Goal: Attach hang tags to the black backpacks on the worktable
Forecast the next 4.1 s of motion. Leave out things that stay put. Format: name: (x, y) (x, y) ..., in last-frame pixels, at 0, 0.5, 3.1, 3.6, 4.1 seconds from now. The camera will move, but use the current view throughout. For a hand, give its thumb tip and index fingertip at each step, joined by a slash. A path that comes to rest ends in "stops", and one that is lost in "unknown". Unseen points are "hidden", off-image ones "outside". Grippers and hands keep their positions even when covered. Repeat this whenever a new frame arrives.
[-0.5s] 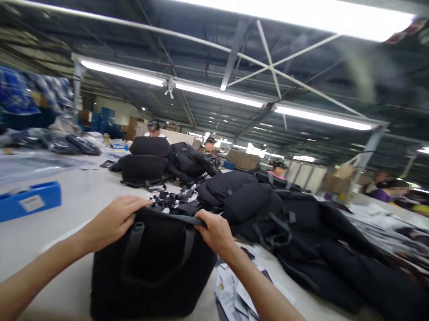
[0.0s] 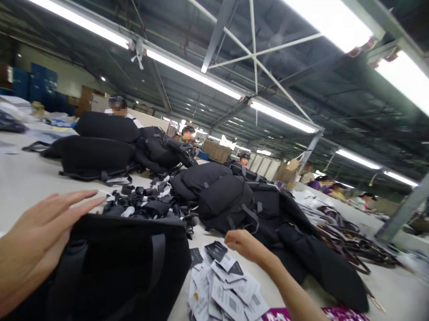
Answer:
black bag with gray handles: (114, 272) (104, 261) (73, 291) (65, 312) (30, 303)
left hand: (72, 225)/(98, 199) (158, 310)/(172, 306) (82, 207)/(91, 230) (76, 198)/(93, 226) (62, 216)/(89, 226)
right hand: (232, 244)/(225, 247) (204, 258)/(198, 240) (115, 280)/(120, 271) unknown

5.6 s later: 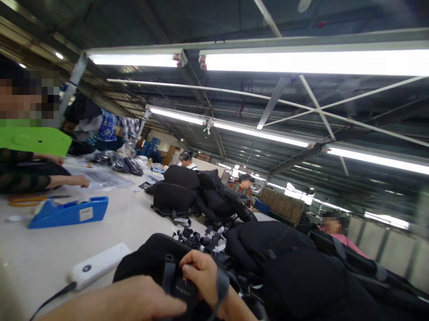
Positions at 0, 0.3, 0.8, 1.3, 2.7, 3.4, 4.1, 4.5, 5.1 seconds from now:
black bag with gray handles: (161, 272) (167, 284) (169, 283) (168, 285) (167, 295) (167, 295) (173, 286) stops
black hang tag with snowflake: (184, 292) (177, 300) (189, 265) (170, 295) (175, 303) (172, 306) (171, 304) (168, 308) (167, 307)
left hand: (157, 299)/(171, 306) (148, 240)/(154, 248) (151, 268)/(182, 258) (177, 257)/(181, 261) (184, 259)/(186, 252) (181, 263)/(183, 256) (180, 263)/(180, 256) (178, 265)/(177, 261) (182, 262)/(176, 260)
right hand: (185, 270)/(181, 269) (188, 282)/(187, 282) (190, 259)/(193, 262) (178, 268)/(175, 275) (186, 255)/(182, 260) (186, 258)/(179, 265) (181, 262)/(175, 264) (182, 261)/(176, 273) (187, 263)/(184, 271)

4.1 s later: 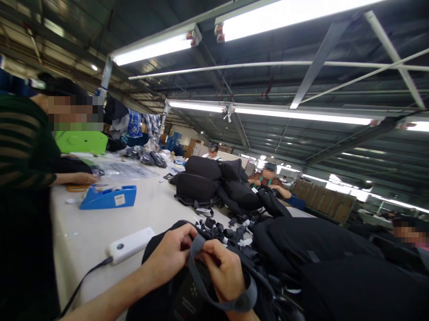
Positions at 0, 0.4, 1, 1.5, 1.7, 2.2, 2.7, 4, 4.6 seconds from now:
black bag with gray handles: (191, 281) (191, 281) (193, 281) (197, 280) (197, 279) (196, 270) (198, 262) (196, 250) (196, 250)
black hang tag with snowflake: (191, 296) (188, 301) (187, 300) (191, 301) (190, 302) (204, 283) (206, 275) (198, 266) (195, 274)
left hand: (199, 255)/(200, 247) (197, 257)/(197, 253) (202, 255)/(196, 251) (205, 263)/(199, 247) (200, 255)/(200, 254) (201, 246)/(207, 252) (204, 242)/(216, 233) (204, 242)/(207, 248) (200, 242)/(201, 249)
right hand: (201, 254)/(194, 255) (202, 253)/(196, 264) (208, 256)/(204, 264) (206, 259)/(199, 265) (210, 258)/(205, 264) (213, 249)/(212, 230) (207, 245)/(209, 247) (212, 243)/(209, 244) (209, 246)/(208, 242)

